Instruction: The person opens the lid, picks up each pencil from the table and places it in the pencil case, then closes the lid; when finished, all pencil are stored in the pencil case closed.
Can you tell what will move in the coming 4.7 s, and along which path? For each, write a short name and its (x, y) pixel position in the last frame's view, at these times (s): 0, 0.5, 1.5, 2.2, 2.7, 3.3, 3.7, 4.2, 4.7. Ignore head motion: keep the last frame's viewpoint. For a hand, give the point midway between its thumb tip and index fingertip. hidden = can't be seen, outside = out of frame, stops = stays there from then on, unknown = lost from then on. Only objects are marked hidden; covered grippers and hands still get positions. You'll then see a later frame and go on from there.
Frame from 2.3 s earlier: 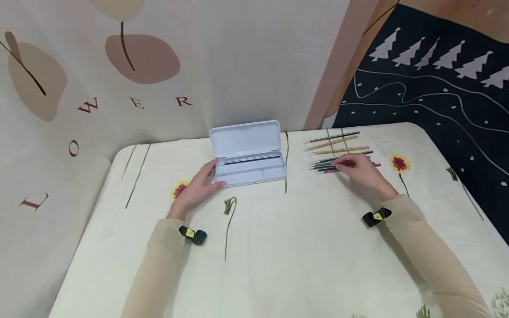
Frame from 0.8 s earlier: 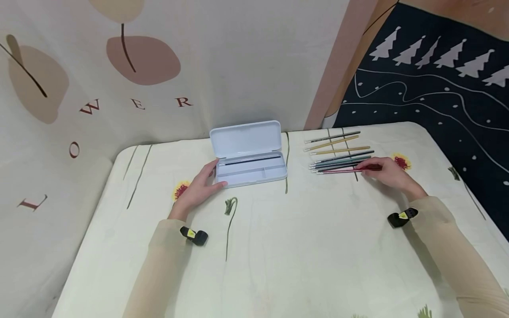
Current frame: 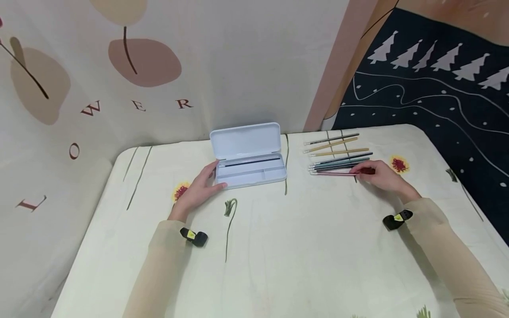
red pencil: (344, 174) (340, 172) (325, 168) (319, 167) (314, 165) (297, 166) (288, 165) (276, 164) (261, 163)
right hand: (348, 174) (344, 173) (329, 169) (323, 166) (320, 165) (302, 164) (292, 163) (281, 161) (266, 162)

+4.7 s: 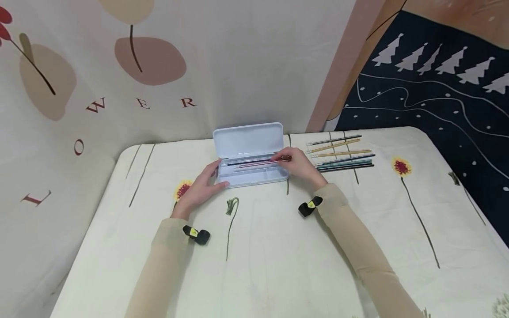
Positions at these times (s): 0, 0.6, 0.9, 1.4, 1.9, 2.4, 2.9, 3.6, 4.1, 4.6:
red pencil: (263, 163) (252, 167) stops
right hand: (268, 161) (255, 164) (255, 164) (257, 164) (263, 162) (278, 159) (296, 159) (317, 163) (334, 165) (349, 164)

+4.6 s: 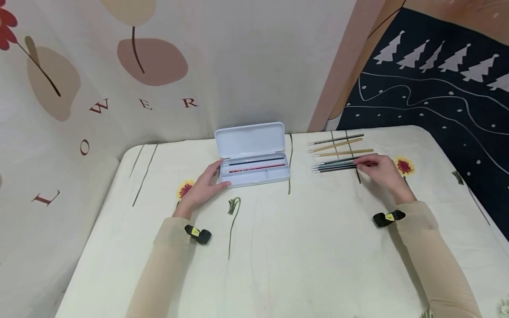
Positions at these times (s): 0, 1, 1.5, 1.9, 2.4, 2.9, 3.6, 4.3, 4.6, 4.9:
black pencil: (345, 168) (347, 170) (345, 174) (342, 174) (340, 173) (334, 173) (322, 172) (311, 171) (305, 169) (298, 167)
right hand: (351, 164) (353, 166) (349, 171) (347, 174) (345, 173) (340, 173) (328, 172) (316, 171) (310, 169) (303, 166)

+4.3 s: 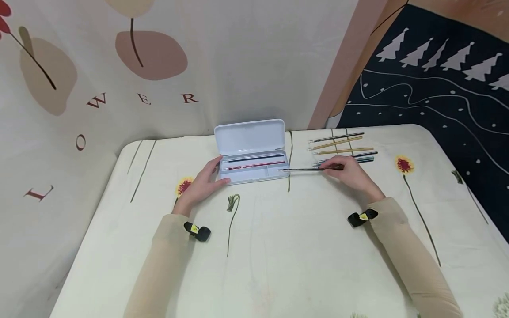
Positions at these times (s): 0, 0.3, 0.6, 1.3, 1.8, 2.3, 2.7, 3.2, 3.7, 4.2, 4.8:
black pencil: (311, 169) (305, 167) (298, 165) (284, 163) (274, 162) (265, 160) (256, 161) (253, 161) stops
right hand: (316, 169) (310, 167) (304, 164) (289, 161) (280, 160) (271, 158) (263, 158) (260, 160) stops

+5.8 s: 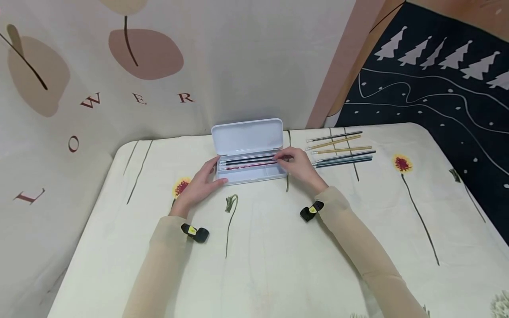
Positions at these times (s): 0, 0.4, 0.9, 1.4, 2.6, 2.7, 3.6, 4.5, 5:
right hand: (270, 160) (280, 163) (296, 163) (309, 163) (343, 160) (346, 160) (350, 166) (348, 169) (342, 169)

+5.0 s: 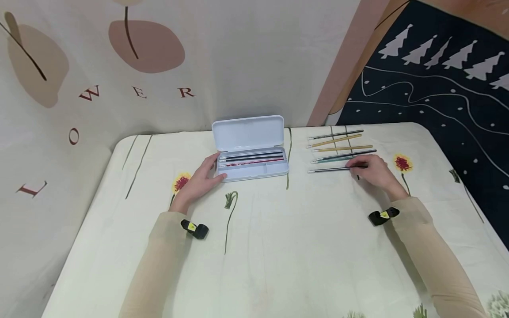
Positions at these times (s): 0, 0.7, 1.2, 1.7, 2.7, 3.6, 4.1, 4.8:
dark blue-gray pencil: (339, 169) (326, 169) (314, 169) (299, 166) (279, 160) (258, 159) (251, 159) (251, 160)
right hand: (343, 167) (330, 168) (319, 167) (304, 165) (286, 159) (265, 158) (255, 156) (254, 157)

